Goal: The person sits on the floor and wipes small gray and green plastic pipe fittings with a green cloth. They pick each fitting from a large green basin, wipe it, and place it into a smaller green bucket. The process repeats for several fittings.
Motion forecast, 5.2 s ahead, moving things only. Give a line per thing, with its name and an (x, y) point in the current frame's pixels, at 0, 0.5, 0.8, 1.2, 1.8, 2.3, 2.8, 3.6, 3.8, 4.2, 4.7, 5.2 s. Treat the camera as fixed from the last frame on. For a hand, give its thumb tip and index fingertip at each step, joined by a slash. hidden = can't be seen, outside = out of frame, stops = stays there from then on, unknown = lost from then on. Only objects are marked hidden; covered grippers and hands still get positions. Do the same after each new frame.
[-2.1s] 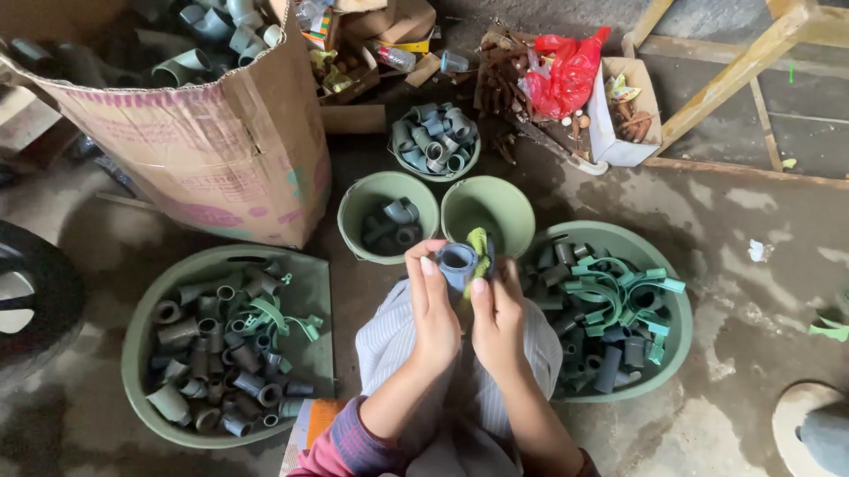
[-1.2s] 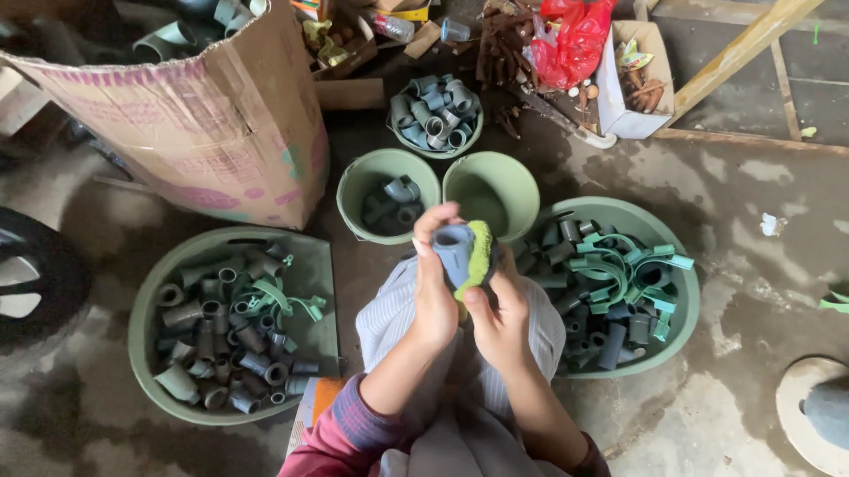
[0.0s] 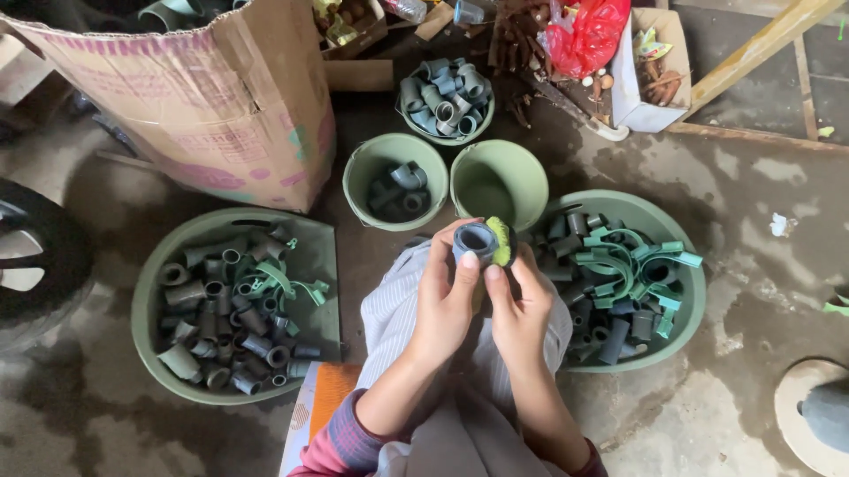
lime green cloth with dark trim: (497, 244) (485, 261) (466, 270) (491, 267) (474, 282) (478, 284) (482, 285) (498, 275) (487, 302) (490, 285) (489, 271) (485, 301)
short blue-gray pipe fitting: (474, 244) (458, 255) (456, 253) (472, 256) (454, 253) (458, 271) (460, 272) (465, 258) (483, 262) (460, 267) (467, 269) (481, 264)
left hand: (472, 252)/(476, 231) (449, 264)/(443, 239) (430, 254)/(460, 238) (460, 260)/(475, 239) (451, 251)/(447, 225) (437, 253)/(486, 241) (439, 250)/(492, 245) (472, 266)/(440, 205) (453, 263)/(470, 226) (483, 286)/(462, 241) (465, 267)/(451, 251) (471, 279)/(470, 230)
right hand: (494, 264)/(490, 246) (475, 282)/(474, 259) (459, 290)/(460, 274) (492, 277)/(478, 257) (470, 296)/(465, 288) (484, 303)/(473, 293) (489, 299)/(478, 287) (481, 295)/(516, 264) (517, 286)/(532, 260) (485, 297)/(500, 267) (491, 285)/(504, 255) (505, 268)/(512, 241)

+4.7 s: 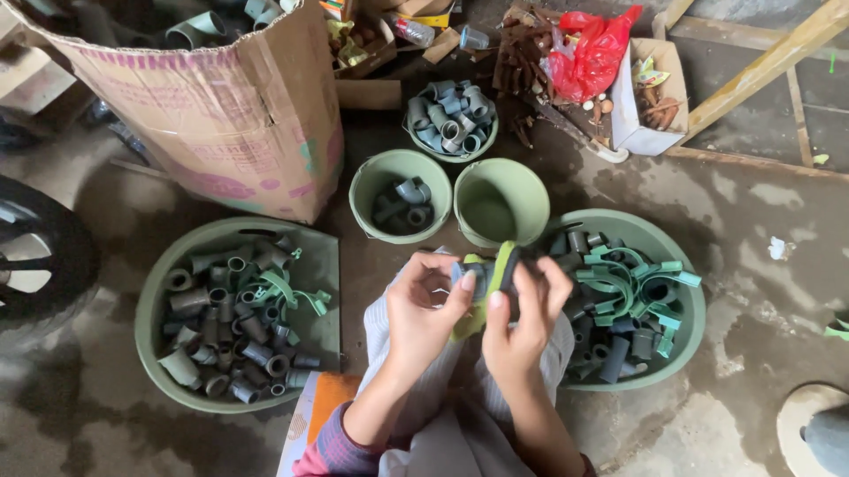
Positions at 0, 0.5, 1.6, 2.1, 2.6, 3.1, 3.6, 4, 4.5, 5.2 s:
lime green cloth with dark trim: (494, 281) (490, 310) (517, 283) (474, 293) (444, 304) (451, 300) (469, 289) (470, 285) (465, 288) (469, 276)
short blue-gray pipe fitting: (472, 278) (486, 274) (479, 297) (471, 299) (447, 267) (446, 267) (443, 269) (453, 277) (439, 273) (448, 237)
left hand: (470, 276)/(457, 261) (477, 288)/(476, 241) (490, 328)/(486, 278) (433, 286)/(449, 261) (410, 257)/(421, 239) (408, 251)/(436, 243) (437, 260)/(442, 236) (452, 262)/(481, 244) (418, 259)/(467, 233) (449, 250)/(430, 213)
right hand: (496, 294)/(509, 266) (510, 278)/(516, 252) (551, 271)/(525, 272) (501, 297)/(477, 280) (437, 329)/(447, 303) (446, 318)/(457, 303) (469, 325)/(466, 287) (479, 313)/(465, 294) (473, 309)/(455, 305) (488, 236)/(484, 220)

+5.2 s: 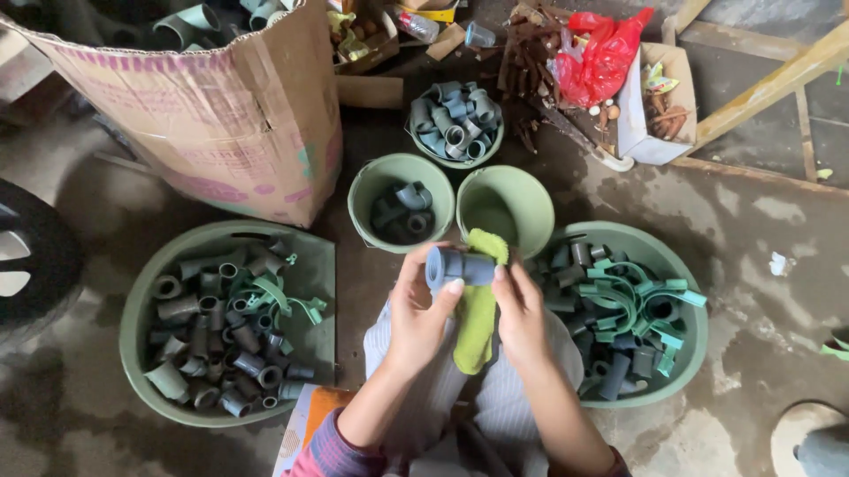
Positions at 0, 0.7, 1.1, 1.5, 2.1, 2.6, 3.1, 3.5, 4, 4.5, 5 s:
lime green cloth with dark trim: (478, 307) (463, 246) (432, 248) (432, 246) (336, 234) (310, 276) (334, 234) (435, 230) (508, 360) (520, 330) (537, 337)
short blue-gray pipe fitting: (459, 268) (404, 195) (397, 215) (396, 217) hidden hidden hidden hidden hidden hidden hidden
gray-green tee pipe fitting: (265, 260) (265, 260) (265, 260) (265, 260) (265, 260) (265, 266) (259, 228) (393, 220) (527, 297) (492, 295) (500, 303)
left hand: (460, 282)/(441, 241) (404, 201)/(389, 197) (405, 221)/(388, 224) (402, 218)/(396, 210) (299, 282)/(293, 279) (273, 275)/(266, 282) (242, 250)/(247, 253) (357, 225)/(336, 198) (475, 286)/(497, 262) (459, 281)/(472, 255) (463, 291)/(470, 263)
right hand: (500, 267)/(496, 248) (439, 215)/(436, 217) (419, 228)/(426, 229) (424, 227)/(430, 225) (305, 221)/(318, 210) (289, 272)/(302, 267) (324, 196)/(321, 221) (447, 222)/(439, 188) (512, 393)/(503, 352) (517, 327)/(518, 312) (548, 327)/(542, 302)

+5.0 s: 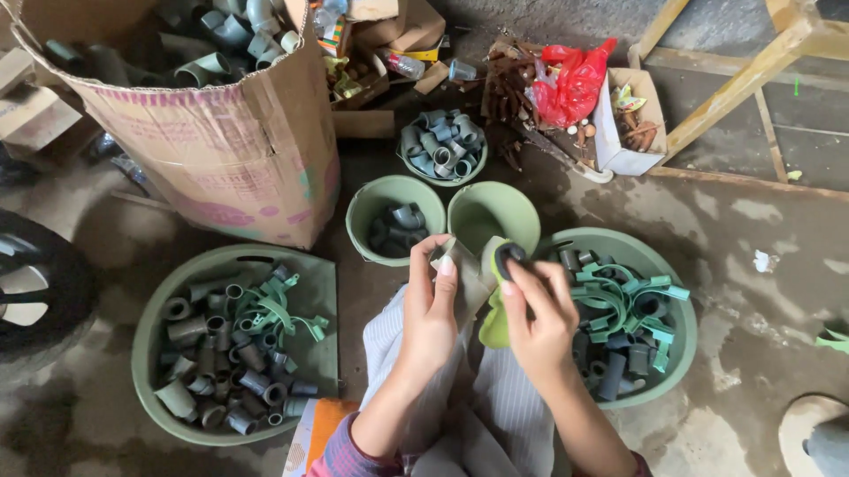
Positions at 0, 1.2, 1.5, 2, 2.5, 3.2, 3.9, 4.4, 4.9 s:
lime green cloth with dark trim: (501, 291) (469, 310) (462, 330) (504, 299) (472, 311) (481, 321) (483, 290) (467, 294) (502, 309)
gray-green tee pipe fitting: (474, 274) (475, 280) (471, 281) (472, 286) (482, 276) (479, 275) (466, 288) (481, 279) (472, 294)
left hand: (440, 264)/(446, 242) (437, 265)/(448, 249) (435, 265)/(445, 250) (455, 270)/(453, 246) (439, 271)/(454, 250) (470, 285)/(456, 246) (444, 270)/(469, 261) (440, 270)/(464, 265) (430, 277)/(453, 260)
right hand: (510, 282)/(503, 262) (465, 332)/(465, 316) (463, 347)/(454, 335) (511, 291)/(504, 276) (476, 329)/(470, 315) (472, 320)/(467, 314) (486, 288)/(482, 268) (465, 319)/(461, 298) (508, 293)/(505, 274)

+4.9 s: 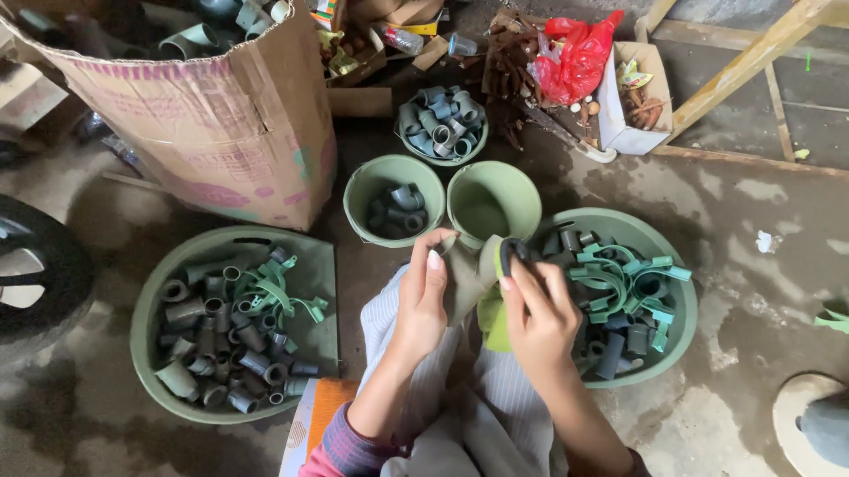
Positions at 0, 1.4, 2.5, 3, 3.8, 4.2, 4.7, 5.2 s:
lime green cloth with dark trim: (501, 291) (473, 299) (491, 291) (450, 295) (456, 280) (449, 286) (470, 317) (476, 305)
gray-green tee pipe fitting: (471, 276) (481, 262) (459, 289) (451, 269) (432, 258) (432, 258) (436, 268) (454, 262)
left hand: (428, 259)/(452, 241) (442, 283)/(458, 218) (414, 266)/(475, 242) (400, 252)/(453, 235) (383, 252)/(429, 225) (380, 255)/(426, 227) (372, 265)/(426, 232) (423, 253)/(451, 254)
right hand: (508, 275)/(505, 255) (479, 319)/(467, 296) (497, 277)/(493, 259) (451, 309)/(450, 292) (449, 301)/(448, 285) (443, 305)/(442, 291) (481, 280)/(480, 263) (447, 313)/(470, 277)

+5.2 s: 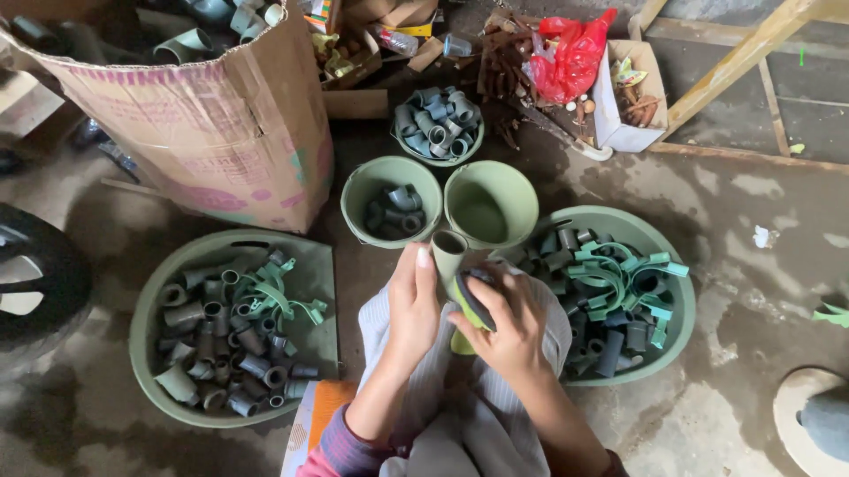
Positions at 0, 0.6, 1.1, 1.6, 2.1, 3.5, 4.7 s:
lime green cloth with dark trim: (472, 305) (476, 338) (465, 318) (483, 349) (486, 361) (487, 285) (506, 302)
gray-green tee pipe fitting: (450, 262) (452, 282) (421, 262) (431, 274) (438, 270) (436, 293) (433, 277)
left hand: (419, 253)/(447, 254) (406, 274)/(455, 269) (381, 217)/(435, 239) (396, 256)/(422, 278) (409, 249)/(429, 278) (429, 258)/(440, 279) (432, 236)/(402, 274)
right hand: (443, 313)/(466, 277) (496, 269)/(484, 294) (444, 317)/(449, 284) (458, 322)/(446, 301) (463, 313)/(468, 304) (499, 249)/(472, 269) (475, 287)/(486, 280)

